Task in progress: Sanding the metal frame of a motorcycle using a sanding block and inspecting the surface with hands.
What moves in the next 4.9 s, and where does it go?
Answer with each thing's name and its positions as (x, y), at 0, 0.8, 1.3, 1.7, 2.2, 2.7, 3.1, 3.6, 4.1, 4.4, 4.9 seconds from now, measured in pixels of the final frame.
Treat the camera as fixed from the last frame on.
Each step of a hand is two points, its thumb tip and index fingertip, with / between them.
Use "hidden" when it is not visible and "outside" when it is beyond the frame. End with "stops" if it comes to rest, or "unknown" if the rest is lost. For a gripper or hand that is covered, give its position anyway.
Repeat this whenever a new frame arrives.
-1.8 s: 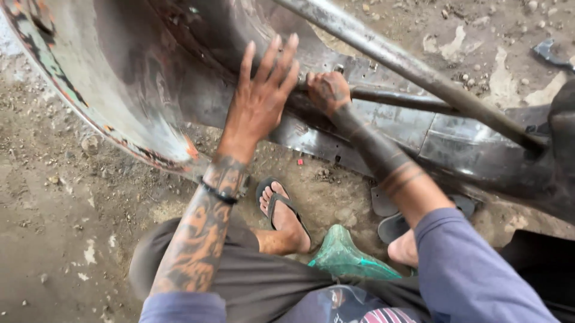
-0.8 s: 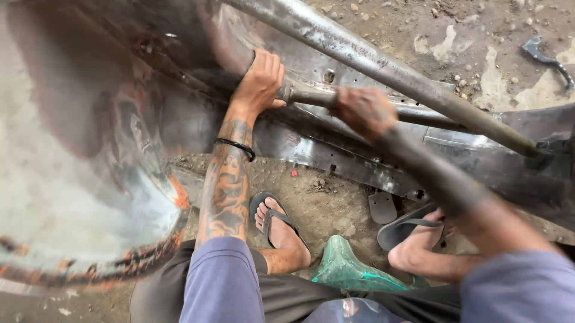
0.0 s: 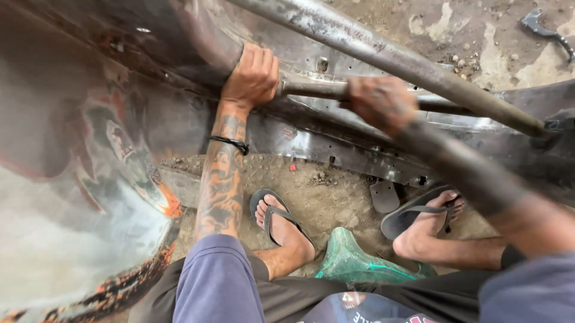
small gray piece of sandpaper: (352, 93) (364, 94) (292, 85) (376, 94) (315, 88) (309, 85) (357, 96) (294, 88) (352, 91) (290, 84) (350, 96)
right hand: (338, 100)/(359, 97) (356, 103)/(371, 95) (295, 92)/(302, 88) (363, 110)/(382, 95) (323, 97)/(331, 98) (316, 95)/(321, 91) (351, 108)/(362, 100) (302, 96)/(308, 89) (351, 99)/(358, 94) (298, 91)/(303, 90) (343, 110)/(359, 100)

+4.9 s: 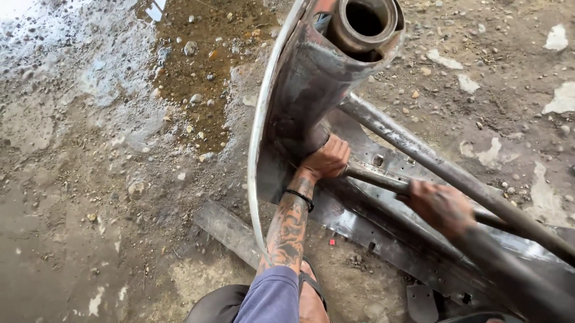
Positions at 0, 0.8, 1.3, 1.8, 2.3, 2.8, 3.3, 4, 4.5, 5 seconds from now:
small gray piece of sandpaper: (409, 190) (408, 190) (396, 186) (364, 175) (432, 197) (354, 166) (414, 188) (433, 196) (354, 170) (438, 194)
left hand: (345, 156)/(340, 150) (345, 157)/(340, 150) (345, 157)/(340, 150) (344, 156)/(339, 149) (347, 154)/(338, 152) (342, 153)/(333, 149) (344, 159)/(337, 154) (344, 152)/(340, 148) (340, 152)/(338, 147) (326, 149)/(322, 142)
right hand: (401, 200)/(417, 196) (404, 200)/(416, 195) (399, 196)/(404, 195) (371, 182)/(378, 181) (423, 208)/(439, 200) (367, 168)/(364, 160) (408, 195)/(424, 185) (426, 206)/(438, 198) (362, 179)/(367, 175) (429, 206)/(451, 196)

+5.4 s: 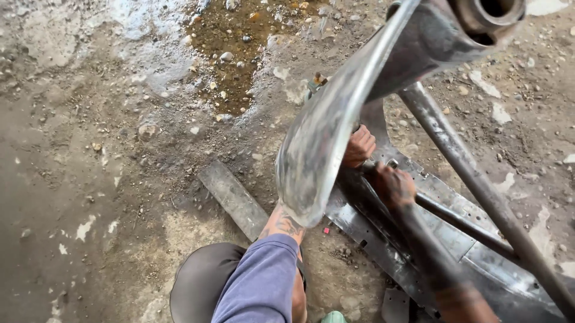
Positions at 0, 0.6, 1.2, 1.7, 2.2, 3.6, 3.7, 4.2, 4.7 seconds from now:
small gray piece of sandpaper: (374, 169) (433, 206) (436, 208) (387, 178) (423, 205) (439, 213) (437, 212) (456, 234) (486, 247)
left hand: (358, 138)/(354, 130) (370, 153)/(364, 143) (371, 152)/(365, 144) (372, 151)/(366, 142) (369, 151)/(363, 145) (368, 151)/(362, 146) (373, 155)/(370, 148) (438, 233)/(458, 218) (498, 264)/(488, 241)
right hand: (381, 179)/(386, 178) (439, 211)/(442, 214) (436, 211)/(439, 215) (391, 194)/(395, 184) (413, 214)/(430, 209) (448, 222)/(451, 217) (440, 222)/(450, 212) (444, 272)/(453, 245) outside

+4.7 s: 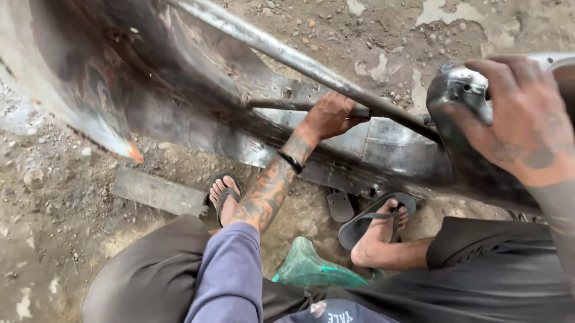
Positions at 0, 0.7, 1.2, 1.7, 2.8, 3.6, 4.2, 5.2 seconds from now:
small gray piece of sandpaper: (356, 111) (343, 114) (334, 120) (287, 104) (322, 114) (293, 107) (282, 104) (348, 110)
left hand: (367, 119)/(356, 106) (336, 101)/(323, 117) (326, 103)/(313, 123) (283, 93)/(278, 109) (327, 114)/(309, 120) (293, 106)/(287, 104) (287, 101)/(287, 104) (351, 116)/(338, 113)
right hand: (444, 108)/(469, 66) (421, 102)/(432, 70) (419, 104)/(430, 70) (421, 105)/(433, 70) (418, 108)/(429, 72) (420, 107)/(428, 74) (425, 106)/(434, 72) (424, 105)/(433, 74)

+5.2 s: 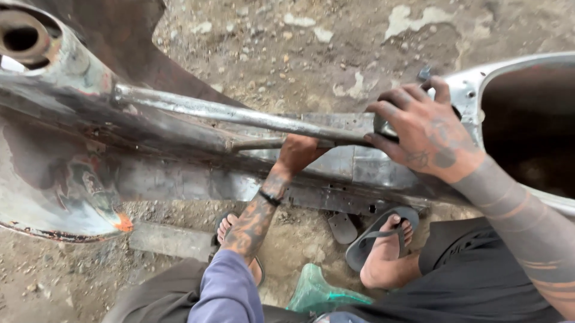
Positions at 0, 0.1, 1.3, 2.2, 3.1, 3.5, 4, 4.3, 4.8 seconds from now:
small gray piece of sandpaper: (322, 143) (311, 146) (317, 147) (265, 148) (267, 149) (295, 150) (259, 150) (303, 153) (303, 150)
left hand: (325, 148)/(313, 147) (321, 148)/(311, 141) (326, 155)/(322, 135) (277, 153)/(267, 144) (277, 155)/(263, 147) (303, 156)/(288, 154) (259, 152)/(251, 157) (297, 138)/(289, 150) (294, 145)/(290, 151)

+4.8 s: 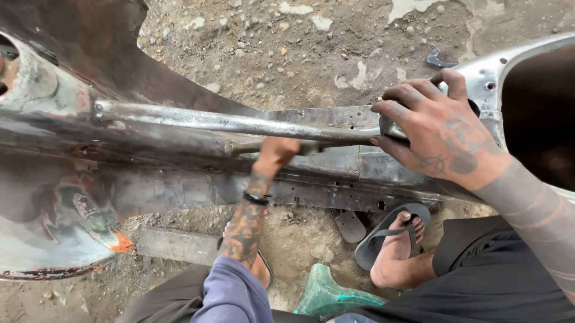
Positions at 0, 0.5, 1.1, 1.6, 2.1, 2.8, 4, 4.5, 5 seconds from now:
small gray piece of sandpaper: (305, 147) (268, 146) (281, 149) (313, 150) (321, 143) (314, 143) (268, 144) (314, 147) (260, 147)
left hand: (296, 143)/(292, 150) (262, 136)/(262, 153) (272, 134)/(272, 153) (306, 145)/(300, 151) (323, 149)/(318, 137) (315, 150)/(308, 144) (276, 152)/(265, 144) (322, 153)/(308, 150) (268, 154)/(255, 141)

